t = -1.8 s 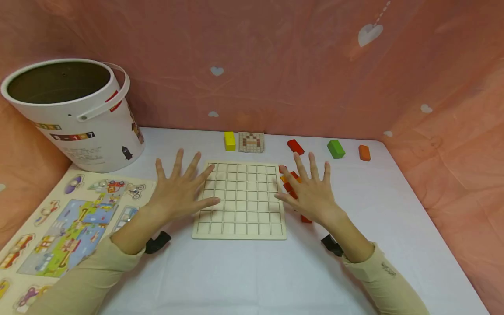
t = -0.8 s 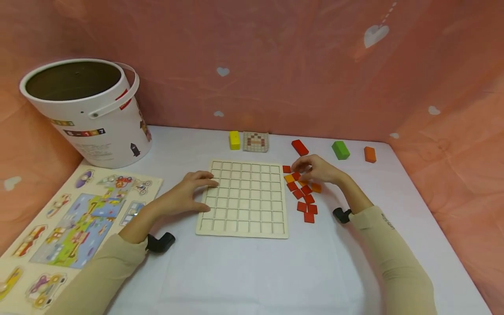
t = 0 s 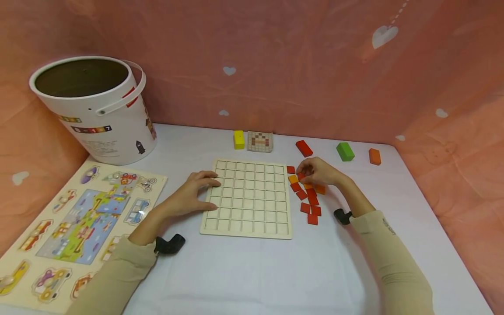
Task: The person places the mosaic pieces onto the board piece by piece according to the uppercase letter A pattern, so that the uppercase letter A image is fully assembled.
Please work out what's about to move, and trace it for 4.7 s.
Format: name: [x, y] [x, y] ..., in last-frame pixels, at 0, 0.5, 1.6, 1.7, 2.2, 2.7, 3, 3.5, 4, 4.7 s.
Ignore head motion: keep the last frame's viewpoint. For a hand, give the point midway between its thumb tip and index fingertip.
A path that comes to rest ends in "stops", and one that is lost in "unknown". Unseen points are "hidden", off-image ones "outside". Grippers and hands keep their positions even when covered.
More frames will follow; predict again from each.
red square mosaic tile: [302, 174] [269, 163] [249, 166] stops
red square mosaic tile: [291, 170] [291, 170] [291, 170] [291, 170] [291, 170] [291, 170] [291, 170] [291, 165] [245, 167] [241, 171]
right hand: [296, 178] [266, 161] [246, 166] [246, 167] [249, 161] [282, 163] [284, 167] [281, 164] [242, 166] [236, 168]

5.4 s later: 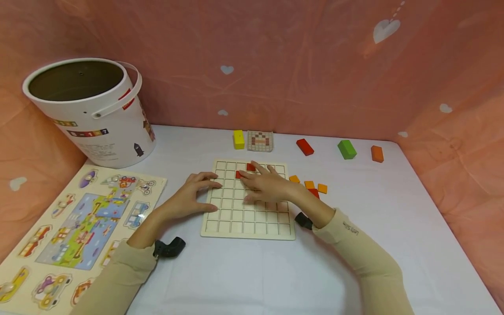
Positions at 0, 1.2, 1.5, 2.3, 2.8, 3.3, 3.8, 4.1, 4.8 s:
red square mosaic tile: [313, 192] [313, 192] [313, 193] [273, 174] [263, 174] stops
right hand: [237, 189] [310, 191] [308, 194] [272, 172] [258, 171] [255, 172] [265, 169] [285, 178] [294, 189]

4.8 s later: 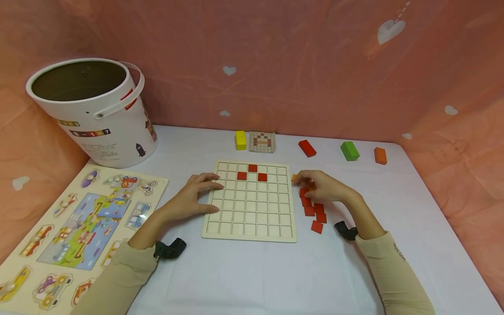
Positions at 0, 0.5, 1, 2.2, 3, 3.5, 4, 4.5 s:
red square mosaic tile: [304, 191] [299, 186] [257, 173] [232, 183] stops
right hand: [296, 190] [292, 187] [253, 173] [229, 197] [246, 194] [307, 201] [313, 206] [313, 205]

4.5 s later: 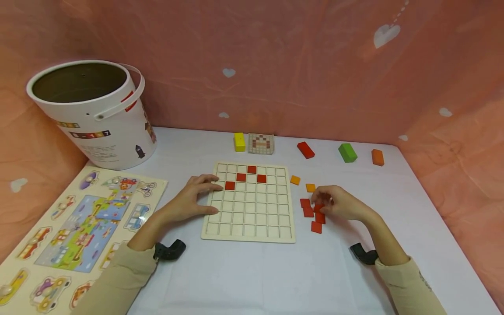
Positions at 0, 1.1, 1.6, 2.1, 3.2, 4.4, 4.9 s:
red square mosaic tile: [318, 207] [234, 193] [232, 193] stops
red square mosaic tile: [305, 203] [305, 203] [305, 203] [305, 203] [305, 203] [235, 200] [230, 204]
right hand: [312, 206] [230, 190] [228, 212] [226, 212] [301, 203] [233, 198] [228, 200]

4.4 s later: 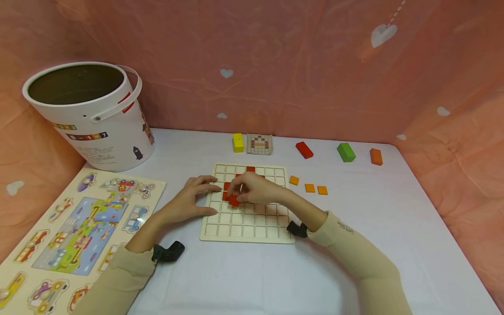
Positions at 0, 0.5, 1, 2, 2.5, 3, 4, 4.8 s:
red square mosaic tile: [319, 217] [319, 217] [319, 217] [319, 217] [319, 219] [311, 208] [271, 187] [271, 188]
right hand: [232, 199] [227, 201] [227, 224] [298, 208] [312, 216] [304, 202] [267, 186] [269, 179]

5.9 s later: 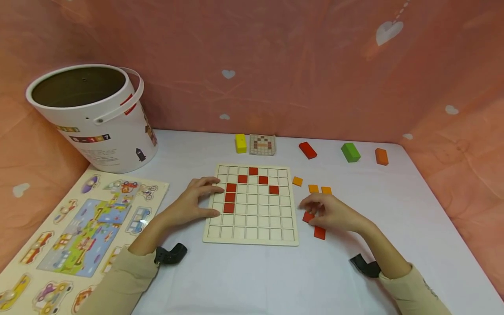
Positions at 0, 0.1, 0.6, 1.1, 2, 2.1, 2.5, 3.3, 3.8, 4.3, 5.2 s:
red square mosaic tile: [308, 218] [308, 218] [306, 216] [278, 196] [276, 198] stops
red square mosaic tile: [320, 233] [320, 233] [320, 233] [320, 233] [320, 233] [320, 233] [320, 233] [320, 233] [323, 226] [284, 208] [274, 210]
right hand: [302, 216] [302, 218] [301, 213] [274, 194] [274, 215] [274, 217] [273, 216] [305, 223] [309, 228] [279, 205] [276, 225]

